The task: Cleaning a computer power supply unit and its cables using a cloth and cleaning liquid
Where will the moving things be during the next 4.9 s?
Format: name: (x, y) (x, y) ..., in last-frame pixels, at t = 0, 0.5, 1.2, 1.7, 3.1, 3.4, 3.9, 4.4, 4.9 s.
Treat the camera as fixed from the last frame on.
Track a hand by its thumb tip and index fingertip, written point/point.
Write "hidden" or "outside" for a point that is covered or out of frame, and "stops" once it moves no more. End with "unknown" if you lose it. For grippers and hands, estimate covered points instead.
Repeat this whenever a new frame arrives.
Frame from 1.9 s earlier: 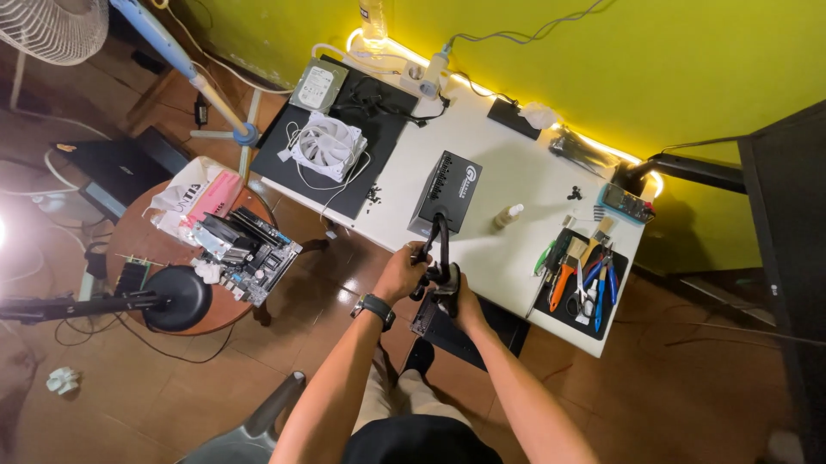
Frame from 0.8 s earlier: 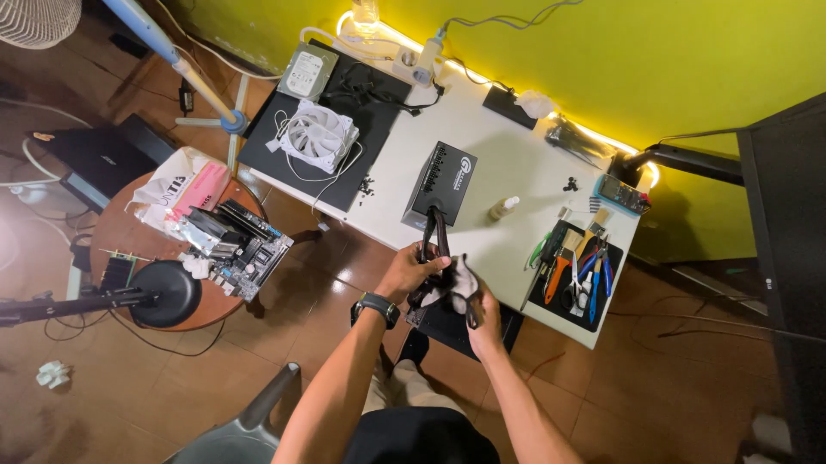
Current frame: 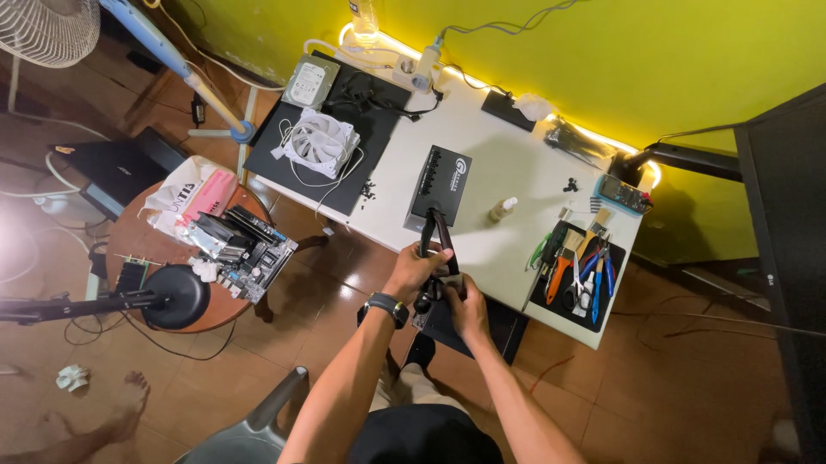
grey cleaning cloth: (452, 286) (472, 279) (451, 247) (461, 250) (471, 266) (471, 269) (468, 284) (474, 312) (465, 297)
black power supply cable bundle: (436, 255) (440, 255) (436, 256) (430, 256) (427, 239) (429, 236) (458, 235) (470, 248) (460, 245)
left hand: (454, 253)/(445, 252) (427, 240)/(410, 256) (398, 296)/(398, 276) (374, 284)/(373, 286) (393, 274)/(388, 271) (382, 292)/(368, 268) (470, 216)/(467, 227) (467, 225)/(464, 238) (469, 237)/(469, 245)
right hand: (441, 287)/(451, 276) (477, 268)/(478, 266) (489, 245)/(479, 240) (487, 250)/(482, 247) (496, 218)/(484, 227) (476, 226)/(477, 234) (474, 252)/(477, 250) (480, 286)/(473, 284) (473, 264)/(470, 264)

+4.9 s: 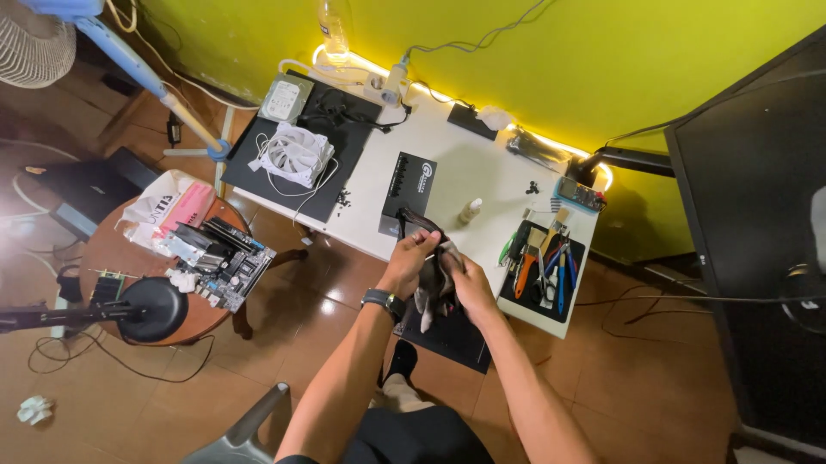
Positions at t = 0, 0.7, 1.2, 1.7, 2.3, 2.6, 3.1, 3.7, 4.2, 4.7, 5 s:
grey cleaning cloth: (435, 286) (429, 281) (425, 310) (441, 324) (484, 346) (464, 333) (475, 329) (482, 346) (491, 355) (490, 368) (504, 373)
black power supply cable bundle: (429, 240) (425, 245) (430, 252) (439, 254) (453, 266) (457, 271) (458, 267) (459, 270) (466, 285) (469, 285) (460, 289)
left hand: (437, 232)/(438, 239) (444, 246)/(438, 250) (442, 241)/(441, 251) (455, 258)/(446, 258) (472, 269)/(470, 276) (469, 268)/(475, 270) (481, 277)/(477, 271) (458, 259)/(460, 260) (453, 253)/(461, 254) (477, 278)/(498, 282) (488, 302)/(487, 307)
right hand: (440, 255)/(438, 256) (421, 280)/(430, 268) (432, 271)/(434, 289) (446, 280)/(445, 293) (478, 301)/(479, 316) (471, 332)/(470, 304) (482, 312)/(495, 320) (489, 336)/(494, 340) (507, 331)/(499, 333) (494, 342)/(499, 346) (502, 343)/(507, 353)

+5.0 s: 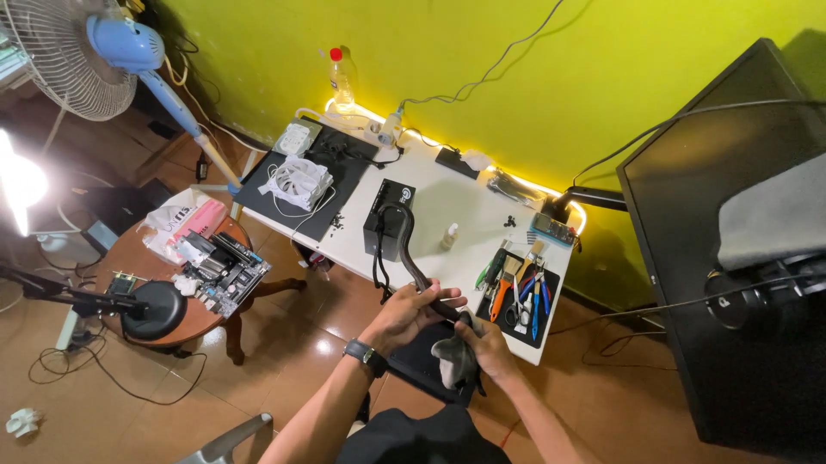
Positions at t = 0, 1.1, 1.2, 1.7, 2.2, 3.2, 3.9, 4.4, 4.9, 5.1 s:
grey cleaning cloth: (454, 354) (421, 311) (419, 312) (415, 315) (389, 275) (385, 260) (353, 251) (366, 243) (368, 250) (364, 257)
black power supply cable bundle: (417, 273) (416, 283) (416, 279) (402, 261) (392, 255) (379, 251) (367, 250) (372, 250) stops
left hand: (438, 282)/(438, 288) (432, 332)/(428, 330) (429, 330)/(426, 327) (399, 256)/(389, 254) (383, 239)/(383, 252) (366, 263)/(369, 250) (373, 275)/(377, 260) (371, 288)/(371, 264) (335, 226)/(339, 212) (374, 220)/(383, 219)
right hand: (453, 325)/(459, 338) (414, 284)/(419, 280) (413, 285)/(417, 283) (412, 279)/(419, 276) (386, 265)/(396, 262) (400, 233)/(396, 240) (373, 229)/(388, 249) (381, 232)/(390, 245) (364, 233)/(390, 242) (367, 240)/(373, 252)

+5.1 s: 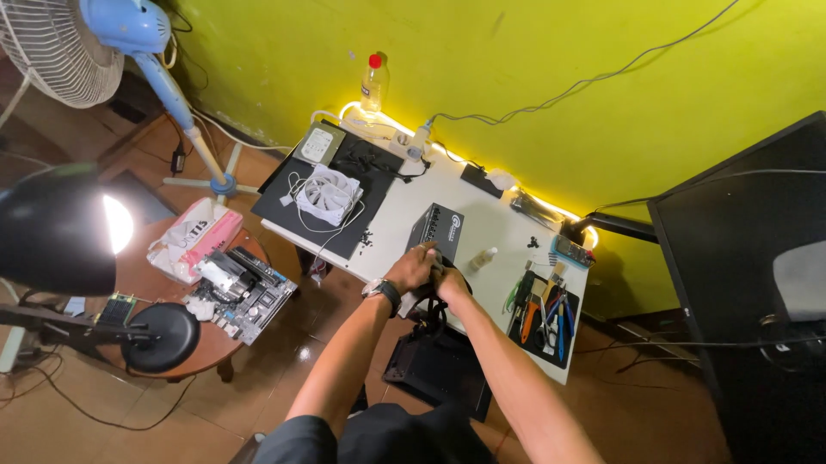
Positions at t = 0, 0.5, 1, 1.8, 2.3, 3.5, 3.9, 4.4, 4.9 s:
grey cleaning cloth: (423, 286) (436, 301) (431, 307) (429, 341) (447, 279) (432, 297) (428, 325) (431, 317) (434, 293)
black power supply cable bundle: (436, 281) (450, 284) (454, 280) (451, 292) (436, 286) (449, 283) (449, 294) (452, 290) (452, 280)
left hand: (435, 249)/(437, 245) (455, 265)/(444, 258) (436, 278)/(442, 251) (441, 272)/(429, 269) (430, 300)/(428, 284) (425, 267)/(439, 254) (422, 268)/(439, 252) (442, 267)/(434, 277) (434, 269)/(430, 276)
right hand: (430, 269)/(429, 280) (437, 281)/(437, 290) (444, 303)/(443, 299) (438, 350)/(437, 346) (443, 274)/(442, 279) (433, 292)/(437, 297) (432, 326)/(440, 329) (434, 317)/(442, 334) (429, 286)/(430, 301)

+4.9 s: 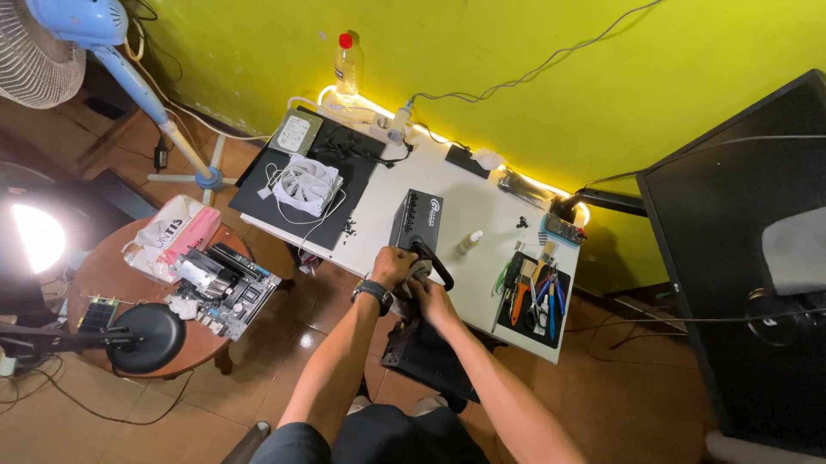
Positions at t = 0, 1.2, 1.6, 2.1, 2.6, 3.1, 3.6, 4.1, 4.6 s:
grey cleaning cloth: (413, 286) (430, 336) (449, 346) (475, 360) (458, 341) (443, 324) (439, 329) (439, 329) (422, 331)
black power supply cable bundle: (434, 271) (433, 286) (442, 300) (453, 314) (430, 304) (420, 293) (418, 289) stops
left hand: (416, 259)/(413, 267) (427, 286)/(426, 291) (423, 273)/(429, 280) (462, 307)/(463, 312) (421, 296)/(423, 298) (399, 297)/(369, 265) (405, 326)/(414, 308) (411, 326)/(419, 312) (399, 324)/(400, 307)
right hand: (406, 279)/(410, 294) (447, 298)/(439, 308) (464, 339)/(453, 337) (477, 350)/(470, 349) (457, 333)/(472, 338) (441, 324)/(462, 322) (450, 325)/(458, 322) (457, 326)/(448, 310) (447, 328)/(439, 324)

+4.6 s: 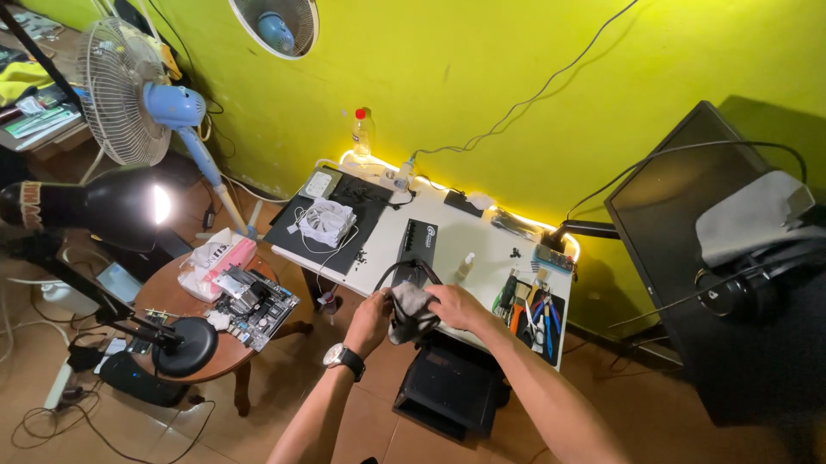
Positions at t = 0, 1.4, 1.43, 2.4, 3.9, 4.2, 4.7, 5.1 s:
grey cleaning cloth: (410, 312) (481, 283) (481, 294) (453, 296) (414, 270) (413, 266) (420, 277) (420, 278)
black power supply cable bundle: (403, 278) (403, 279) (402, 283) (429, 276) (426, 275) (423, 274) (424, 276) (422, 281)
left hand: (392, 307)/(393, 294) (344, 279)/(343, 279) (340, 290)/(338, 290) (423, 288)/(417, 290) (411, 288)/(407, 259) (400, 282)/(407, 256) (407, 273)/(408, 253) (406, 274)/(415, 256)
right hand: (431, 307)/(426, 307) (488, 254)/(495, 276) (480, 267)/(489, 284) (448, 294)/(442, 277) (409, 260)/(420, 275) (408, 256)/(421, 268) (415, 272)/(425, 280) (414, 260)/(426, 272)

